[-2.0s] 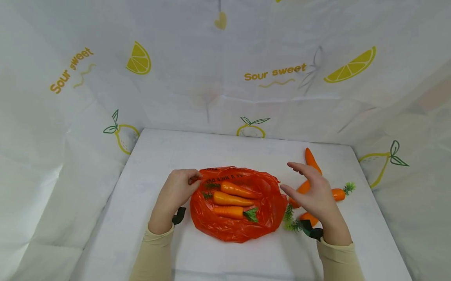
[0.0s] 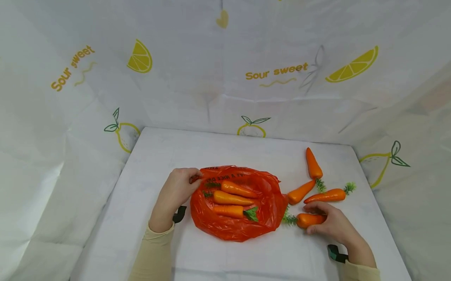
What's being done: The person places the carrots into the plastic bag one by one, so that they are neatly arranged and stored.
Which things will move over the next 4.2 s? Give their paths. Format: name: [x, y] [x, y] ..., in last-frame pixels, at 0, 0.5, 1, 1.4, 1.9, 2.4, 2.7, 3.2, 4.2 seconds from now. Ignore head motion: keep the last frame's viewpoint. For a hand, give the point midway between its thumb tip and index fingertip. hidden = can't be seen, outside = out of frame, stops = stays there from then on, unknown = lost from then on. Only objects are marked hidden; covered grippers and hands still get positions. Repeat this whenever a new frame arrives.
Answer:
orange carrot with green leaves: [311, 220] [313, 218] [319, 212] [322, 206] [327, 204] [319, 196] [303, 187] [280, 179] [245, 180]
right hand: [308, 220] [308, 222] [314, 215] [317, 209] [323, 206] [315, 197] [298, 190] [276, 183] [242, 183]

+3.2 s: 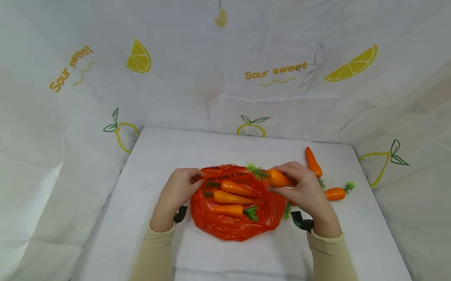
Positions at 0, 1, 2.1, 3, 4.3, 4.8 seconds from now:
orange carrot with green leaves: [280, 179] [245, 179] [228, 189] [224, 188] [231, 190] [231, 190]
right hand: [276, 182] [242, 182] [227, 192] [224, 192] [263, 172] [300, 169]

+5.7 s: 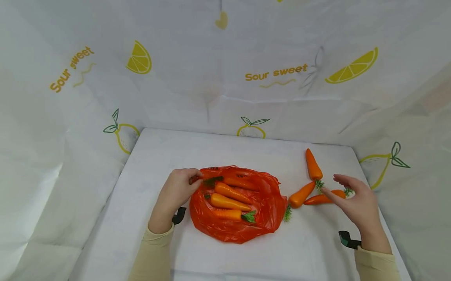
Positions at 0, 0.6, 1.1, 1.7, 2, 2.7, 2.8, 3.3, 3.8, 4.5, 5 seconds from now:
orange carrot with green leaves: [326, 198] [327, 198] [326, 202] [328, 202] [332, 199] [336, 190] [335, 189] [318, 185] [300, 178] [260, 174] [236, 180]
right hand: [335, 183] [324, 196] [325, 200] [325, 203] [330, 202] [333, 191] [332, 190] [316, 187] [298, 181] [263, 177] [236, 181]

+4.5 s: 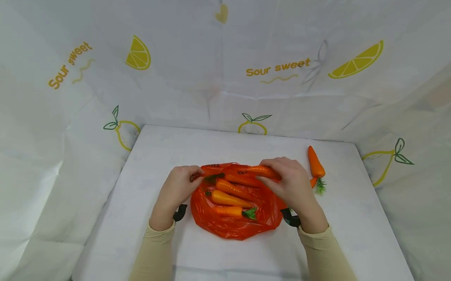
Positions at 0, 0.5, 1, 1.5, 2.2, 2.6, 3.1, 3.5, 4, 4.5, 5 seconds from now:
orange carrot with green leaves: [261, 172] [237, 177] [220, 189] [219, 191] [214, 187] [221, 192] [230, 194] stops
orange carrot with green leaves: [314, 183] [314, 183] [314, 183] [314, 183] [314, 183] [314, 183] [314, 183] [314, 183] [314, 183] [314, 183] [299, 194]
right hand: [264, 174] [236, 178] [221, 190] [220, 193] [220, 193] [223, 191] [241, 182] [265, 173] [288, 172] [302, 180] [297, 199]

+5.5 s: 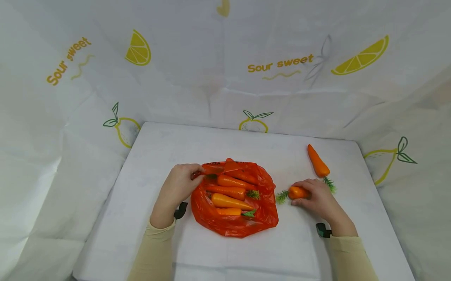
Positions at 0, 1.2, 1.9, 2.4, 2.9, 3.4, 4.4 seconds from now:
orange carrot with green leaves: [300, 193] [311, 176] [298, 174] [279, 174] [255, 175] [238, 177] [221, 187]
right hand: [298, 196] [308, 177] [295, 175] [276, 174] [254, 176] [236, 178] [222, 189]

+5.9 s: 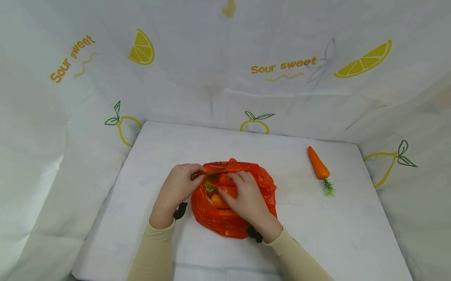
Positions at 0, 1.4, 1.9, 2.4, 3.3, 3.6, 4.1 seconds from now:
orange carrot with green leaves: [225, 192] [238, 199] stops
orange carrot with green leaves: [318, 164] [318, 164] [318, 164] [315, 155] [311, 157] [312, 151] [310, 146]
right hand: [228, 185] [312, 145] [318, 146] [314, 155] [316, 160] [316, 154] [310, 147]

